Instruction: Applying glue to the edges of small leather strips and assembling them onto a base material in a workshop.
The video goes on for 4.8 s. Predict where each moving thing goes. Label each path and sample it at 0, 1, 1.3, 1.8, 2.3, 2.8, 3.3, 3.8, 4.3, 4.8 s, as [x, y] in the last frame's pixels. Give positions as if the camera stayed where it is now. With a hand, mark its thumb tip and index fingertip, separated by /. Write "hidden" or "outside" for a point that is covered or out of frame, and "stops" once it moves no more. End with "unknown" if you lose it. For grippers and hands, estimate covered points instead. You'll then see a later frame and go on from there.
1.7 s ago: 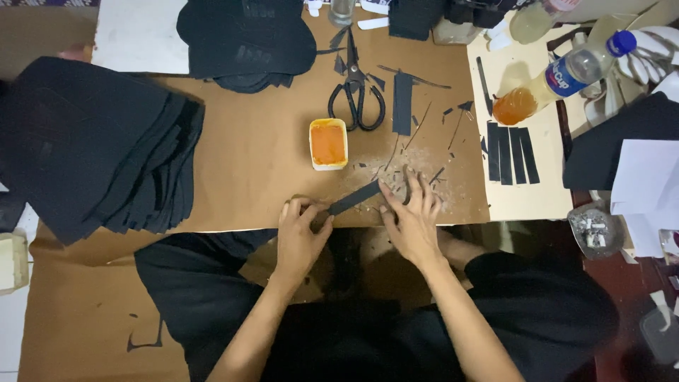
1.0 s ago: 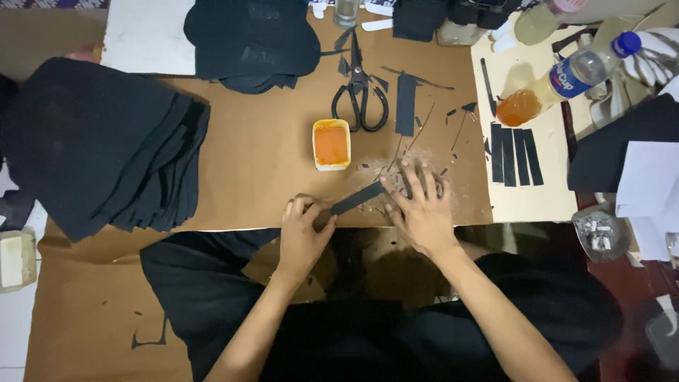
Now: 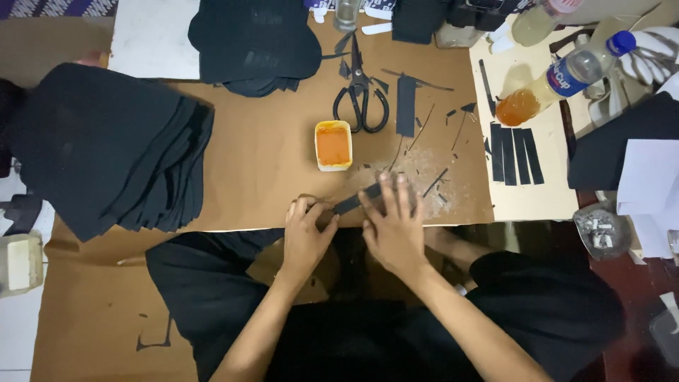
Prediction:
left hand: [337, 215]/[332, 208] [319, 212]/[325, 203] [315, 212]/[320, 202] [314, 213]/[320, 205] [315, 212]/[322, 202] [314, 211]/[323, 203] [315, 213]/[321, 202] [322, 217]/[330, 203] [318, 217]/[330, 203] [316, 215]/[327, 204]
right hand: [368, 222]/[360, 195] [349, 189]/[351, 167] [314, 166]/[331, 157] [373, 203]/[371, 175] [352, 227]/[348, 201] [349, 233]/[334, 211] [363, 231]/[352, 207] [348, 240]/[341, 215] [405, 185]/[415, 154] [390, 180]/[399, 174]

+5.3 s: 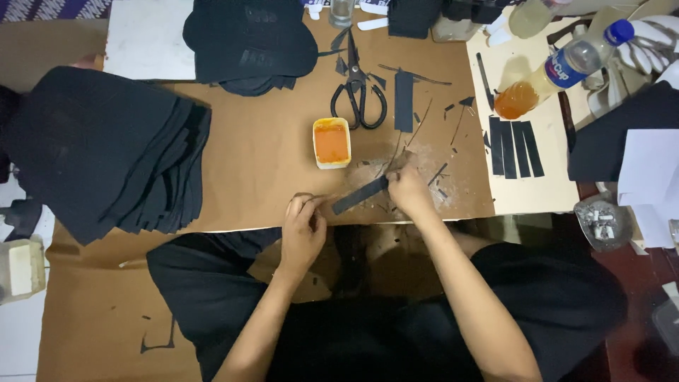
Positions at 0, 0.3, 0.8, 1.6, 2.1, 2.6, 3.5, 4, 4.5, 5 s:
black leather strip: [361, 195] [362, 195] [359, 196] [358, 197] [359, 197] [446, 201] [560, 148] [548, 147] stops
right hand: [393, 177]/[397, 180] [394, 175]/[396, 178] [389, 175]/[395, 172] [382, 192]/[387, 169] [388, 182]/[385, 159] [489, 211]/[494, 177] [574, 173]/[588, 169] [571, 176]/[579, 171] [528, 147]/[548, 130] [402, 120]/[424, 105]

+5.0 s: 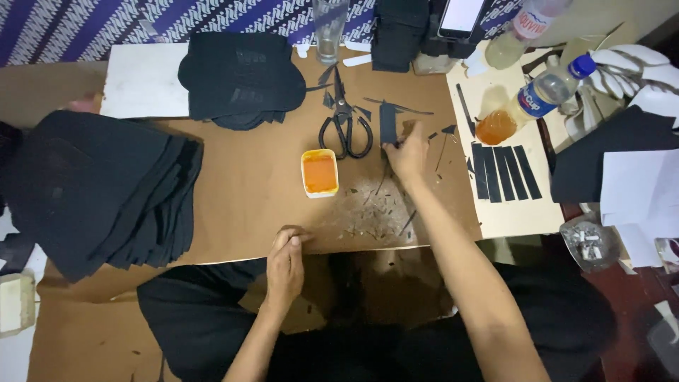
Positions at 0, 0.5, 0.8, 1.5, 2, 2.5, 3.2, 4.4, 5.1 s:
black leather strip: [387, 123] [397, 123] [334, 219] [324, 224] [319, 231] [328, 224] [330, 223] stops
left hand: [296, 232]/[313, 237] [293, 227]/[310, 234] [346, 221]/[350, 216] [331, 233]/[309, 225] [319, 242]/[306, 235] [318, 241]/[309, 231] [320, 240]/[308, 233] [305, 254]/[296, 231] [298, 251]/[298, 227]
right hand: [387, 146]/[407, 132] [400, 138]/[438, 125] [346, 249]/[374, 221] [309, 191]/[323, 170] [313, 191]/[322, 175] [345, 188]/[347, 195] [364, 229]/[353, 206] [323, 260]/[308, 237] [318, 264]/[310, 233]

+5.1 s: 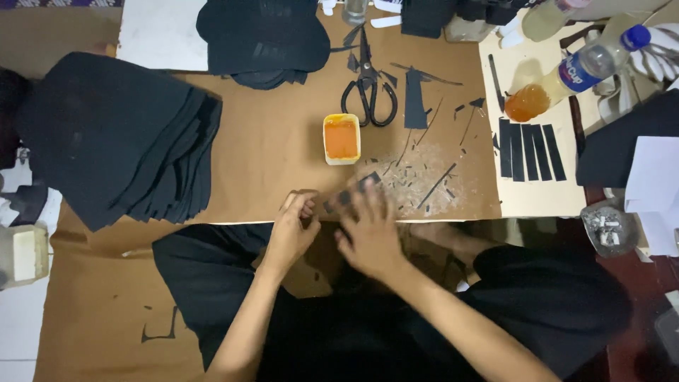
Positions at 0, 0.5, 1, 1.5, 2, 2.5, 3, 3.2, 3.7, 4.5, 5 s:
black leather strip: [353, 190] [354, 191] [360, 189] [421, 215] [511, 209] [509, 121] [595, 159] [597, 138] [576, 142] [564, 151] [564, 151]
left hand: [316, 219]/[317, 195] [331, 212]/[329, 201] [341, 207]/[340, 201] [413, 231]/[411, 223] [416, 229]/[414, 227] [349, 220]/[370, 230] [343, 226]/[364, 235] [349, 226]/[369, 236] [344, 229]/[363, 237] [339, 226]/[359, 235] [296, 192]/[316, 207]
right hand: [337, 233]/[330, 201] [380, 200]/[379, 175] [408, 211]/[425, 201] [431, 233]/[452, 219] [523, 223]/[546, 210] [514, 152]/[530, 143] [607, 168]/[630, 161] [628, 146]/[649, 140] [595, 165]/[607, 160] [614, 166]/[621, 160] [365, 163]/[374, 134]

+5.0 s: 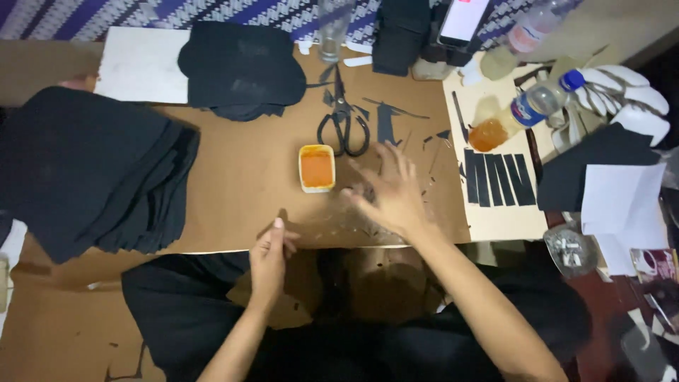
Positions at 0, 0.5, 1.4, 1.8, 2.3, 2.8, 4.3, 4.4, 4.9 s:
black leather strip: hidden [385, 132] [396, 122] [392, 118] [393, 130] [392, 131] [392, 135] [397, 134] [430, 119]
black leather strip: hidden hidden hidden hidden hidden hidden [385, 154] [386, 153] [399, 154]
left hand: [278, 220]/[297, 235] [276, 240]/[281, 228] [321, 244]/[327, 245] [325, 245]/[334, 243] [346, 241]/[356, 238] [338, 239]/[349, 235] [367, 214]/[365, 209] [366, 216]/[367, 209] [377, 225]/[379, 216]
right hand: [344, 193]/[352, 166] [305, 182]/[322, 175] [392, 137]/[405, 116] [394, 136]/[399, 115] [395, 139]/[410, 121] [398, 140]/[403, 124] [409, 127]/[410, 92] [411, 124]/[418, 88] [453, 118]/[485, 85]

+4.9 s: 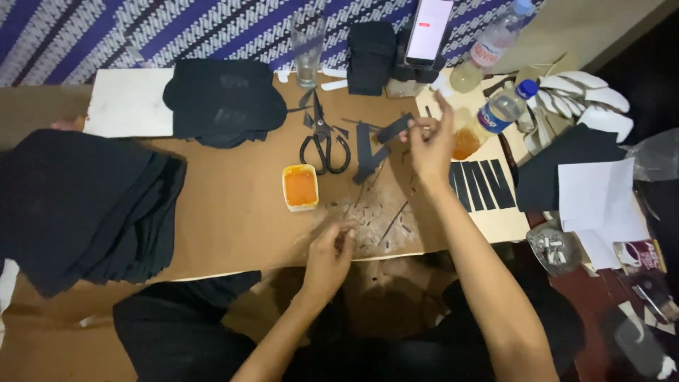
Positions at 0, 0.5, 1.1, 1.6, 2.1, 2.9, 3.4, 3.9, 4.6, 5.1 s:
black leather strip: [394, 128] [364, 217] [366, 215] [367, 216] [365, 216] [366, 216] [364, 218] [371, 212] [366, 216] [363, 219]
left hand: [353, 234]/[355, 225] [350, 237]/[347, 222] [350, 233]/[348, 223] [349, 234]/[346, 226] [350, 234]/[343, 227] [348, 234]/[342, 228] [320, 247]/[317, 244] [309, 259]/[310, 252] stops
right hand: [415, 126]/[439, 94] [383, 205]/[406, 187] [393, 223]/[384, 206] [390, 218]/[395, 205] [374, 236]/[367, 211] [393, 221]/[389, 199] [367, 219]/[378, 217] [286, 204]/[303, 198] [388, 219]/[380, 206] [361, 242]/[353, 225]

